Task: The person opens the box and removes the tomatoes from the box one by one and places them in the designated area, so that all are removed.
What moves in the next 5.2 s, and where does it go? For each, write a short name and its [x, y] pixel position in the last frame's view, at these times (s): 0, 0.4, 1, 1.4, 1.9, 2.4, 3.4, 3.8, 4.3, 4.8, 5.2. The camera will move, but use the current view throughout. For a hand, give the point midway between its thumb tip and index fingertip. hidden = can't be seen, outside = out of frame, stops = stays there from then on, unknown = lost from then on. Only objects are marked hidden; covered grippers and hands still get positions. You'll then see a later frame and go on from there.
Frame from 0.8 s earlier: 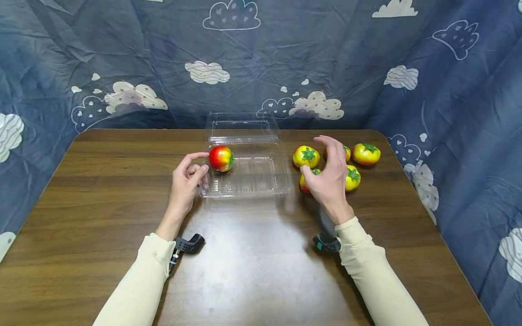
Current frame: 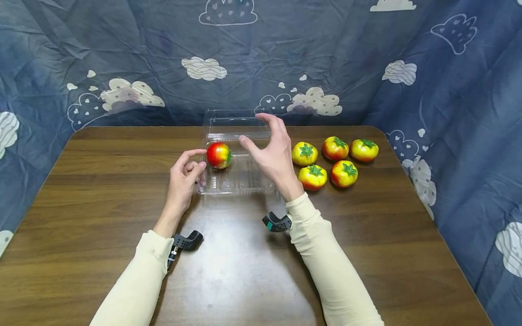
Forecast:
red and yellow tomato: [219, 155] [219, 155] [218, 153] [218, 155] [219, 157] [220, 155] [221, 154] [222, 153] [232, 147] [235, 147] [251, 148]
right hand: [257, 128] [243, 132] [227, 150] [227, 154] [227, 155] [225, 153] [226, 152] [227, 151] [237, 144] [239, 145] [254, 146]

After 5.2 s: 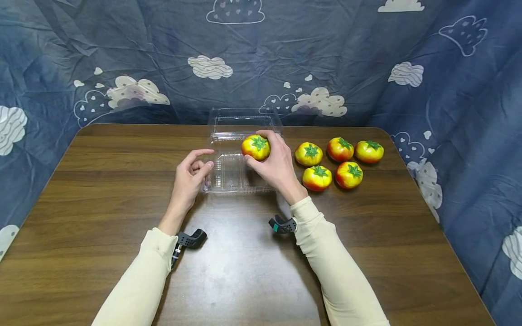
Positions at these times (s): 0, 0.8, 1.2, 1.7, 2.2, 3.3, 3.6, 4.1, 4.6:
red and yellow tomato: [256, 148] [322, 147] [352, 151] [391, 163] [380, 172] [378, 176] stops
right hand: [259, 145] [325, 143] [356, 146] [395, 156] [385, 166] [389, 154] [381, 152] [359, 147] [329, 153]

